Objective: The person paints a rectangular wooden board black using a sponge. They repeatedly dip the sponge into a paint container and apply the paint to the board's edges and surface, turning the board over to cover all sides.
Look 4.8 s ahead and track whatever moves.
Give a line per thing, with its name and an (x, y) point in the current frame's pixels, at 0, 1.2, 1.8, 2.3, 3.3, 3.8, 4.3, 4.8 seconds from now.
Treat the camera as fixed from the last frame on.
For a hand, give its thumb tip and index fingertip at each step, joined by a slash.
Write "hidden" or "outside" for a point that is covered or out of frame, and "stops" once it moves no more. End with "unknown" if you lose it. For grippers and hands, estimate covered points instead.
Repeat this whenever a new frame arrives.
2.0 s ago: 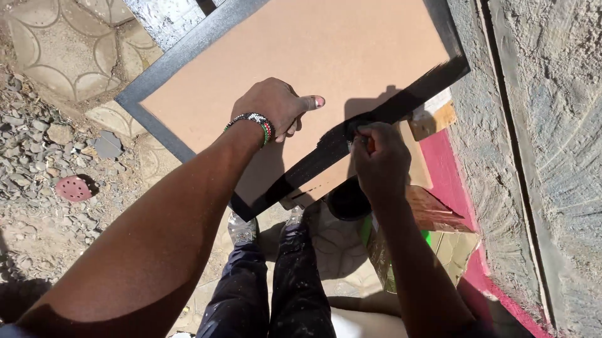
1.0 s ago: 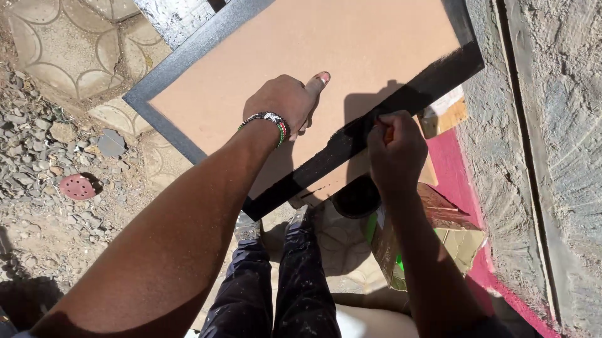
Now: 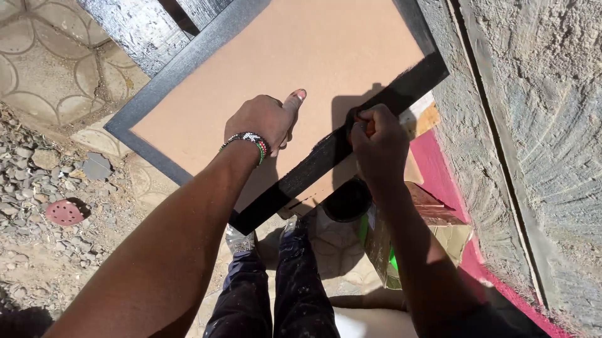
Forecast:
orange sponge soaked in black paint: (360, 122) hidden (348, 210) (340, 188) (340, 206) (371, 168) (285, 159) (409, 47)
left hand: (302, 92)/(291, 141) (297, 84)/(282, 136) (334, 235)/(331, 245) (339, 230)/(330, 218) (317, 243)/(315, 237) (260, 139)/(250, 176) (285, 76)/(260, 108) (281, 75)/(258, 103)
right hand: (358, 127)/(358, 120) (206, 239)/(206, 237) (348, 211)/(355, 204) (339, 193)/(341, 194) (341, 196)/(342, 202) (390, 170)/(374, 157) (295, 142)/(299, 140) (412, 46)/(412, 40)

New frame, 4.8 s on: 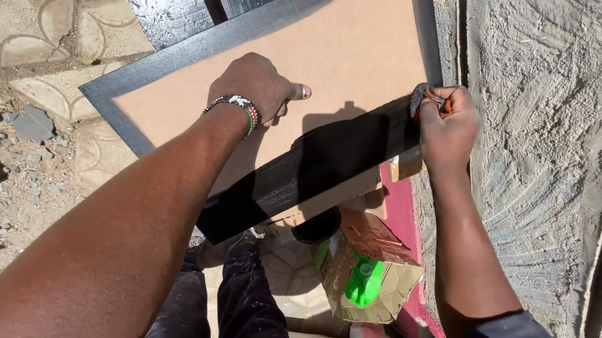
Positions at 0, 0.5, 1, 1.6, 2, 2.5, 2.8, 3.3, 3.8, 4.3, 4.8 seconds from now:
orange sponge soaked in black paint: (426, 101) (353, 146) (383, 121) (423, 88) (452, 64) (310, 215) (247, 282) (315, 221) (308, 211) (302, 227) (305, 231)
left hand: (308, 94)/(280, 115) (312, 91)/(280, 111) (310, 94)/(280, 112) (312, 66)/(282, 110) (307, 66)/(274, 111) (303, 67)/(271, 110) (306, 91)/(274, 125) (302, 275)/(289, 260) (299, 270)/(287, 246) (287, 278)/(278, 261) (284, 283)/(277, 267)
right hand: (429, 102)/(430, 96) (355, 143)/(351, 137) (228, 231)/(228, 222) (195, 229)/(201, 219) (457, 66)/(455, 53) (146, 275)/(146, 282) (245, 282)/(242, 269) (316, 224)/(319, 214) (309, 214)/(310, 216) (306, 226)/(306, 218) (312, 227)/(320, 232)

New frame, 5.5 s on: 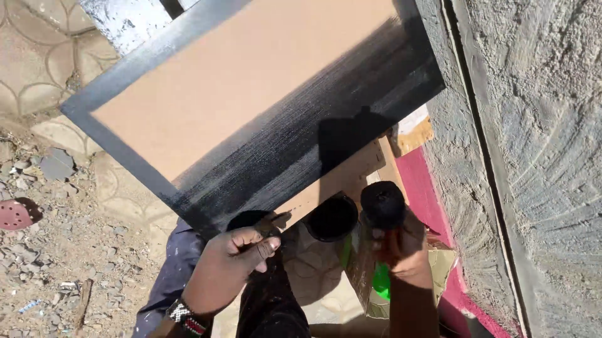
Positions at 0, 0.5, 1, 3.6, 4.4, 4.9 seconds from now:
orange sponge soaked in black paint: (384, 208) (336, 111) (231, 143) (346, 41) (264, 104) (210, 286)
left hand: (276, 241)/(264, 262) (157, 85)/(167, 85) (234, 61)/(220, 42) (229, 87)/(228, 53) (228, 77)/(234, 42) (218, 112)/(190, 51)
right hand: (402, 209)/(374, 205) (345, 100)/(335, 113) (261, 124)/(265, 120) (335, 66)/(333, 60) (269, 105)/(271, 100) (203, 297)/(206, 281)

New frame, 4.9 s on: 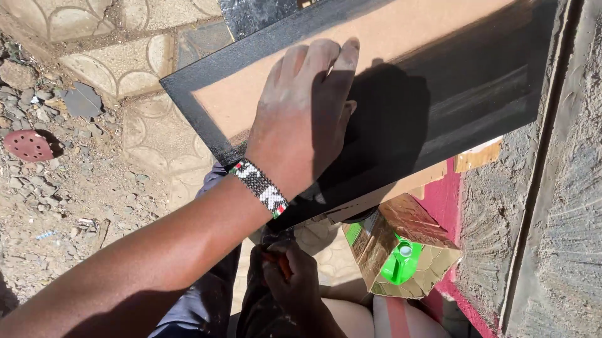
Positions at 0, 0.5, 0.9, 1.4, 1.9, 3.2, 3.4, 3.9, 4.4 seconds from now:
orange sponge soaked in black paint: (274, 255) (349, 208) (347, 191) (342, 187) (329, 201) (327, 216) (325, 226) (334, 213) (344, 208)
left hand: (342, 105)/(352, 43) (335, 258)/(335, 242) (348, 232)/(339, 218) (342, 222)/(337, 216) (341, 220)/(334, 216) (337, 207)/(331, 201) (338, 206)/(333, 201) (338, 207)/(334, 203) (338, 213)/(335, 210)
right hand: (268, 264)/(270, 250) (345, 212)/(352, 206) (350, 190)/(349, 188) (343, 187)/(340, 192) (335, 202)/(337, 196) (329, 215)/(325, 209) (329, 226)/(329, 226) (336, 217)/(339, 212) (349, 211)/(349, 208)

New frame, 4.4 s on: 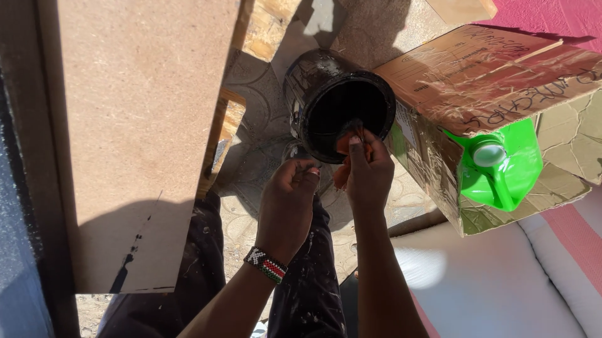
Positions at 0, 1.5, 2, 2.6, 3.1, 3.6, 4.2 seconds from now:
orange sponge soaked in black paint: (349, 139) (346, 135) (332, 143) (332, 139) (368, 145) hidden hidden
left hand: (314, 171)/(317, 164) (316, 170)/(318, 168) (314, 167)/(317, 162) (309, 168)/(312, 166) (298, 170)/(310, 164) outside unknown
right hand: (356, 140)/(358, 133) (356, 126)/(359, 127) (332, 134)/(327, 130) (335, 130)/(331, 127) (371, 120)/(364, 130) unknown

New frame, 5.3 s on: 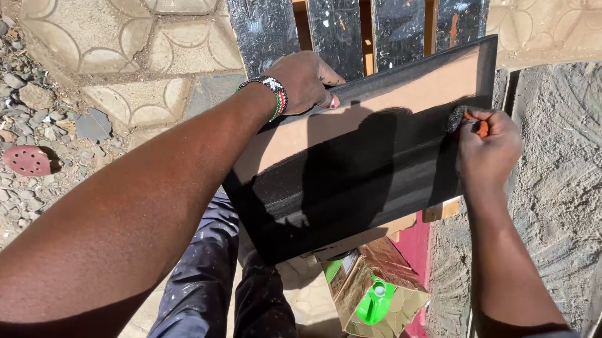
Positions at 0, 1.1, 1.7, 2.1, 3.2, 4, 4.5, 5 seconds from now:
orange sponge soaked in black paint: (464, 121) (216, 207) (204, 200) (503, 82) (328, 256) (324, 233) (320, 243) (324, 248)
left hand: (340, 105)/(341, 84) (342, 89)/(340, 93) (336, 97)/(333, 100) (327, 92)/(321, 97) (357, 319)/(354, 323) (321, 261)/(317, 251) (318, 256)/(316, 253) (318, 253)/(310, 253)
right hand: (474, 121)/(470, 118) (221, 234)/(220, 223) (224, 202)/(218, 194) (507, 82)/(516, 72) (332, 257)/(330, 252) (327, 230)/(323, 233) (321, 244)/(322, 237) (330, 247)/(328, 253)

